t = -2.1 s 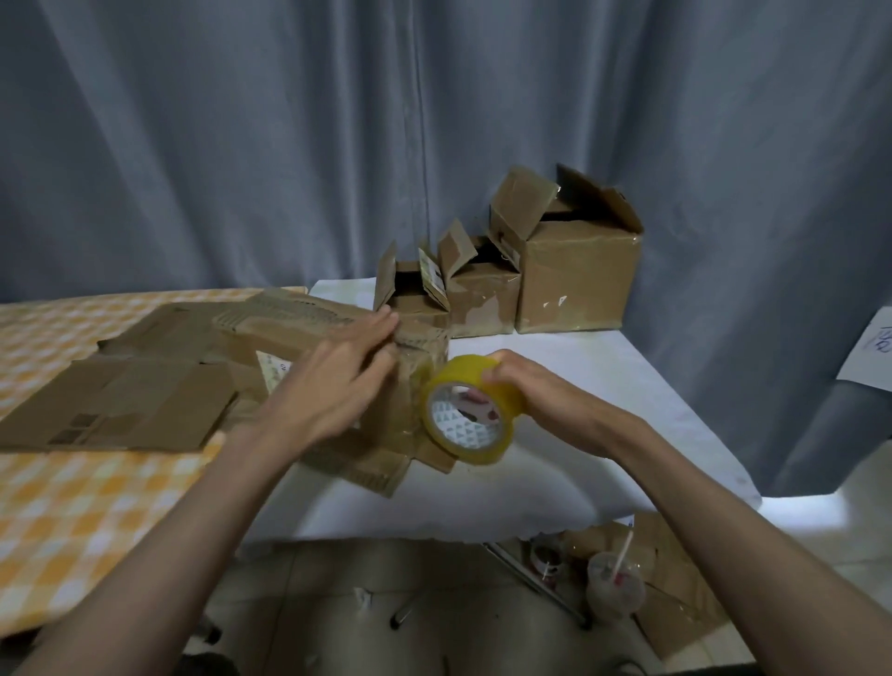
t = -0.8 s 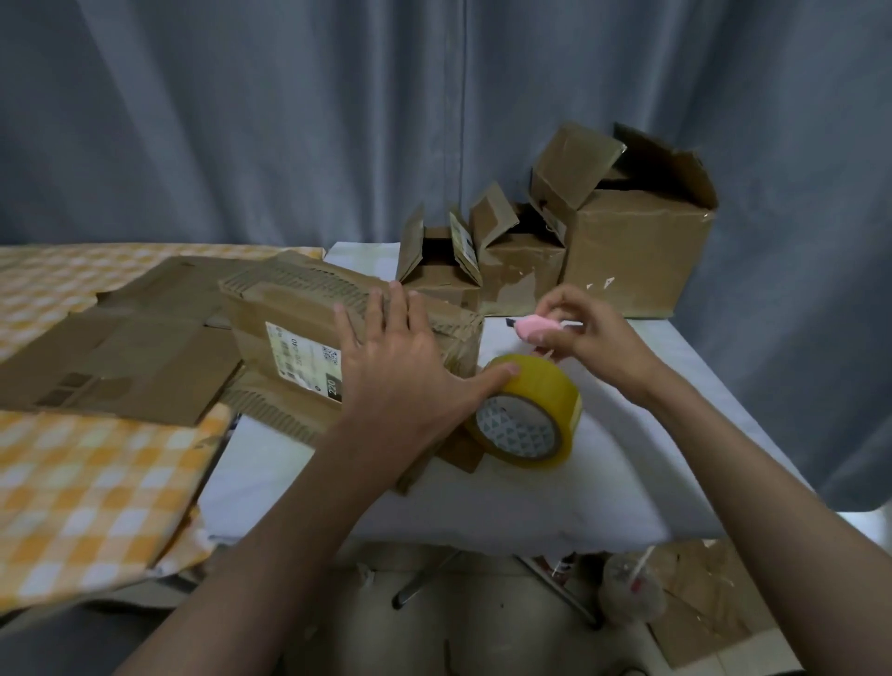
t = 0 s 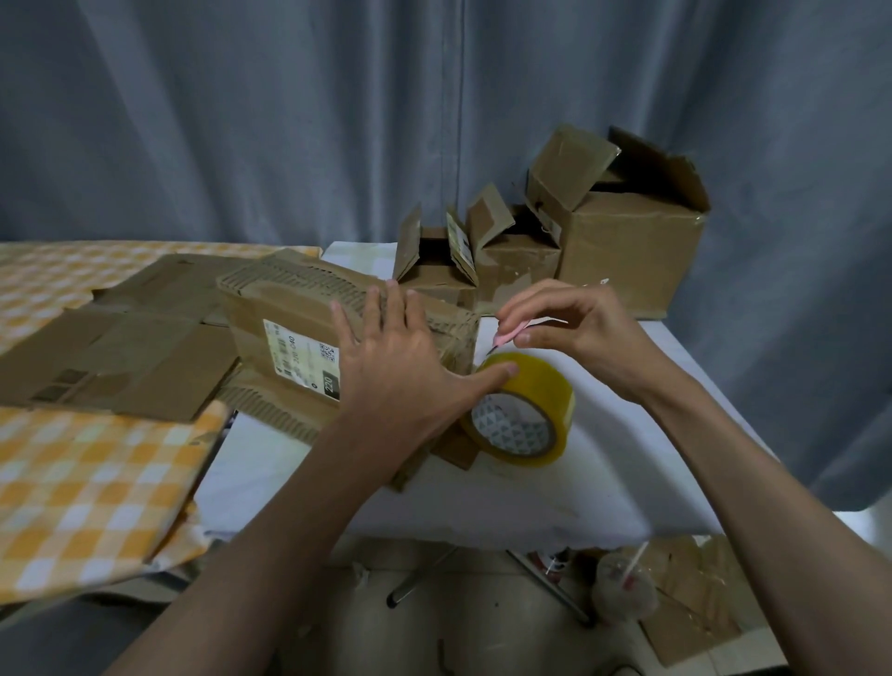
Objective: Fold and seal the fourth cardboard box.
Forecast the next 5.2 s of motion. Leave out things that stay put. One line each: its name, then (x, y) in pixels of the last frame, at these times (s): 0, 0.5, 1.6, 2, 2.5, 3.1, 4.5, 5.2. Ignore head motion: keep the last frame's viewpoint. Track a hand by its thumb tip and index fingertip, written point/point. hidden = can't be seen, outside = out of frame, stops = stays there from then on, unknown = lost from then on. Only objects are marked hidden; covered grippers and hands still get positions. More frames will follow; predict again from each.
long cardboard box with white shipping label: (346, 357) (345, 357) (344, 356) (345, 356) (343, 356) (344, 348) (349, 336) (350, 342)
yellow packing tape roll: (519, 408) (518, 409) (511, 410) (518, 412) (532, 418) (536, 415) (572, 366) (598, 344)
small pink box cutter: (516, 332) (504, 339) hidden hidden hidden hidden (542, 392) (542, 392)
left hand: (514, 360)/(410, 279) (514, 359)/(410, 280) (489, 313)/(410, 301) (475, 323)/(426, 276) (469, 330)/(438, 272) (505, 314)/(503, 296) (524, 296)/(520, 308) (483, 295)/(471, 253)
right hand: (518, 340)/(506, 329) (508, 343)/(495, 332) (485, 352)/(479, 358) (492, 353)/(486, 356) (529, 357)/(520, 360) (543, 362)/(529, 355) (558, 332)/(561, 316) (593, 332)/(600, 323)

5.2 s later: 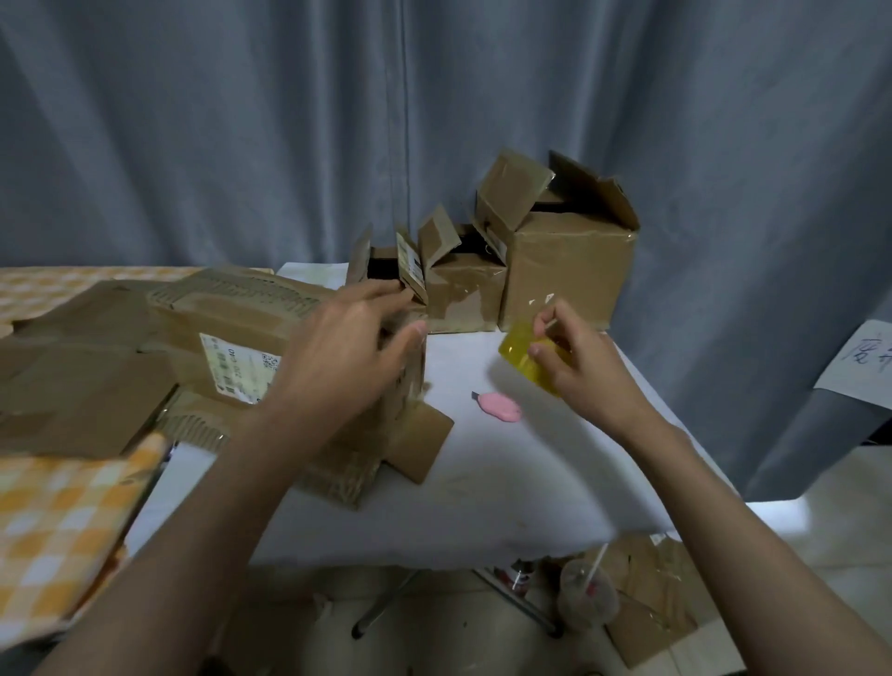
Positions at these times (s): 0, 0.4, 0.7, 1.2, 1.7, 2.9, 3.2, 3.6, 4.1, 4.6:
long cardboard box with white shipping label: (286, 369) (284, 374) (285, 387) (290, 400) (299, 409) (317, 412) stops
yellow packing tape roll: (537, 358) (567, 383) (565, 384) (565, 384) (565, 384) (554, 345) (563, 356) (565, 406) (555, 426) (534, 430)
left hand: (424, 316)/(413, 274) (405, 427)/(406, 301) (442, 407)/(415, 291) (274, 316)/(248, 284) (242, 352)/(173, 336) (511, 293)/(515, 274) (541, 300)/(539, 299) (491, 328)/(502, 338) (483, 296)/(471, 305) (405, 230)/(404, 232)
right hand: (534, 347)/(539, 338) (537, 387)/(539, 368) (438, 315)/(430, 316) (434, 330)/(431, 311) (426, 309)/(424, 303) (557, 375)/(553, 352) (560, 385)/(554, 361) (565, 359)/(547, 375) (573, 337)/(530, 387) (533, 378)/(508, 412)

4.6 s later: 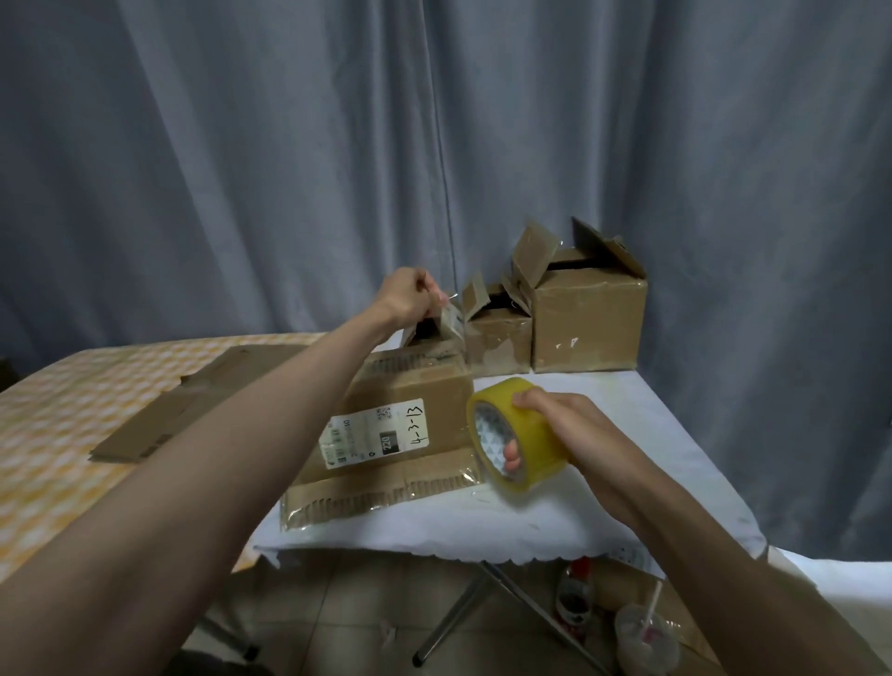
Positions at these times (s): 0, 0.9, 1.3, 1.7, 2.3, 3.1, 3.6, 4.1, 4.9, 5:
yellow packing tape roll: (517, 433) (492, 448) (489, 453) (489, 460) stops
small pink box cutter: (521, 434) (521, 434) (521, 434) (521, 434) (522, 435) (498, 401) (499, 401) (544, 409) hidden hidden
left hand: (438, 296)/(436, 298) (447, 332)/(442, 334) (469, 357)/(464, 360) (490, 417)/(463, 359) (497, 430)/(465, 363) (496, 427)/(466, 365) (499, 428)/(466, 366) (499, 429)/(466, 364) (503, 428)/(468, 368) (500, 417)/(468, 376)
right hand: (518, 397)/(503, 423) (482, 429)/(470, 430) (483, 443)/(469, 436) (484, 453)/(469, 438) (510, 440)/(512, 429) (502, 403)/(491, 394) (503, 401)/(490, 398) (542, 415)/(537, 408) (471, 414)/(464, 415) (476, 415)/(467, 415)

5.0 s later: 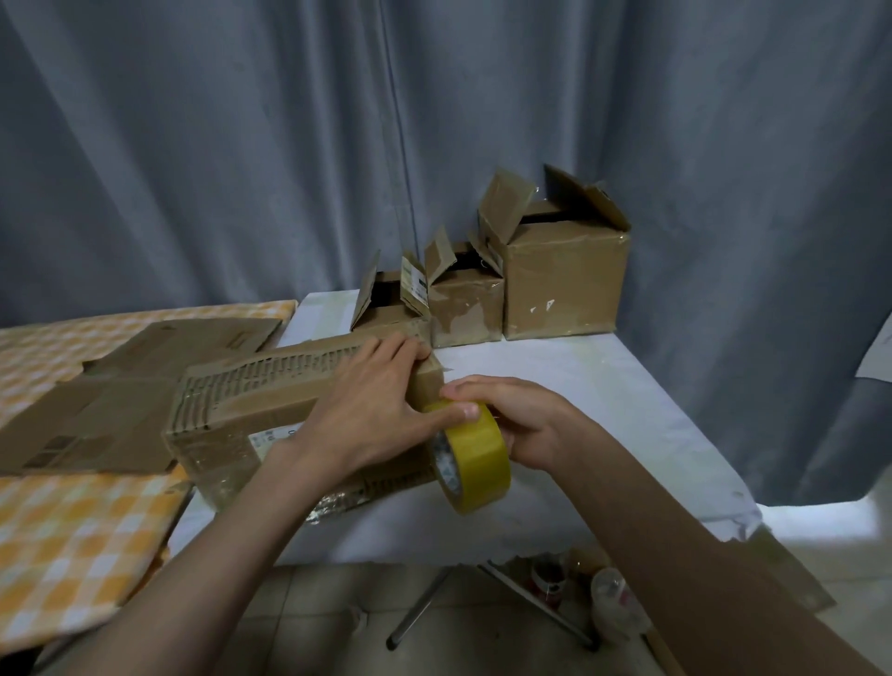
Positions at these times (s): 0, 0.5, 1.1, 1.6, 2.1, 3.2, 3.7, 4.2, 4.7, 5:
long cardboard box with white shipping label: (302, 421) (302, 424) (302, 422) (300, 421) (299, 415) (302, 416) (300, 416) (276, 438) stops
yellow packing tape roll: (468, 454) (465, 459) (467, 459) (504, 436) (506, 448) (530, 388) (557, 382) (577, 391) stops
left hand: (475, 401)/(435, 350) (462, 369)/(424, 355) (457, 365)/(422, 354) (456, 359)/(434, 324) (511, 400)/(501, 389) (494, 336)/(486, 339) (426, 365)/(407, 305) (424, 412)/(404, 353) (426, 411)/(403, 367) (425, 406)/(399, 372)
right hand: (445, 397)/(435, 396) (443, 398)/(443, 395) (444, 397)/(446, 396) (505, 382)/(495, 382) (517, 386)/(508, 377) (531, 374)/(528, 349) (573, 391)/(550, 348) (493, 333)/(470, 328) (446, 353)/(399, 349) (445, 337)/(419, 340)

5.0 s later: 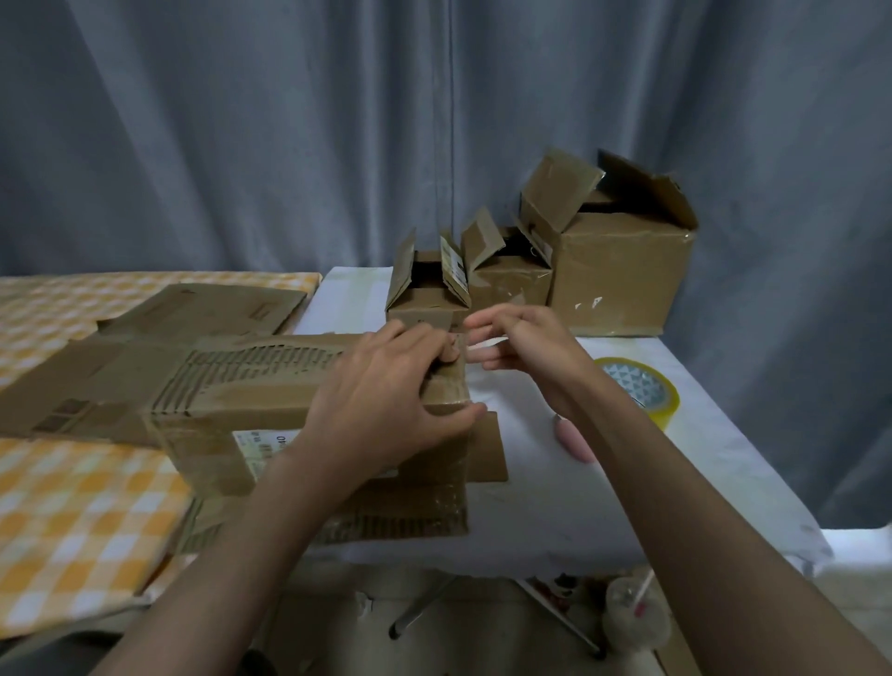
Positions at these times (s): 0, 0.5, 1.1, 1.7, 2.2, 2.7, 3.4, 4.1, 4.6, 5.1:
long cardboard box with white shipping label: (314, 425) (311, 425) (314, 423) (315, 424) (307, 420) (325, 425) (392, 438) (402, 383) (406, 377) (406, 377)
yellow packing tape roll: (631, 397) (631, 397) (631, 397) (631, 397) (631, 397) (631, 397) (631, 397) (622, 395) (557, 364) (550, 394)
left hand: (488, 406)/(453, 364) (472, 396)/(453, 371) (482, 407)/(474, 391) (482, 405)/(465, 410) (456, 440)/(447, 342) (239, 325)/(253, 331) (346, 499)/(375, 391) (415, 408)/(421, 335) (440, 352)/(451, 313) (494, 345)/(495, 347)
right hand: (498, 329)/(468, 330) (486, 324)/(471, 325) (472, 347)/(462, 339) (464, 348)/(449, 330) (458, 328)/(443, 341) (449, 341)/(441, 371) (449, 312)/(472, 295) (590, 429)/(607, 393) (571, 392)/(559, 370) (558, 405)/(543, 394)

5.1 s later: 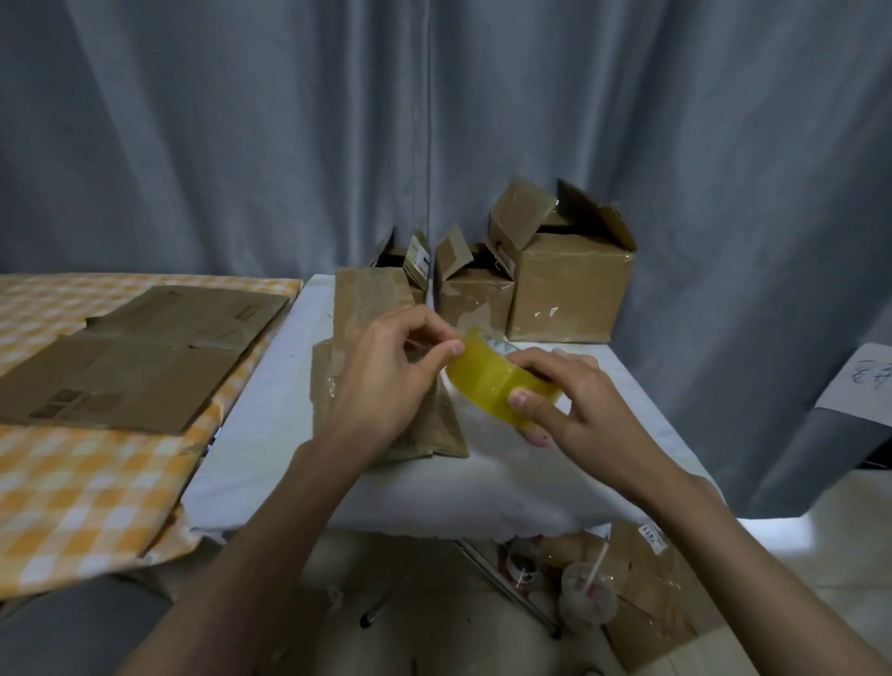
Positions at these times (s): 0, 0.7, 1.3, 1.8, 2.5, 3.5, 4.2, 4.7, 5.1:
long cardboard box with white shipping label: (387, 365) (387, 365) (387, 365) (378, 372) (346, 369) stops
yellow packing tape roll: (502, 379) (520, 383) (499, 380) (489, 410) (452, 423) (460, 433) stops
small pink box cutter: (534, 432) (534, 432) (534, 432) (534, 432) (534, 432) (527, 382) (445, 360) (432, 367) (506, 398)
left hand: (458, 340)/(459, 341) (391, 320)/(394, 333) (289, 362)/(298, 362) (330, 405)/(337, 413) (424, 371)/(395, 324) (454, 402)/(371, 342) stops
right hand: (508, 388)/(497, 380) (539, 322)/(528, 364) (441, 325)/(483, 353) (433, 364)/(472, 379) (431, 359)/(429, 391) (506, 400)/(514, 397) (447, 372)/(444, 342) (435, 379)/(430, 352) (509, 413)/(492, 414)

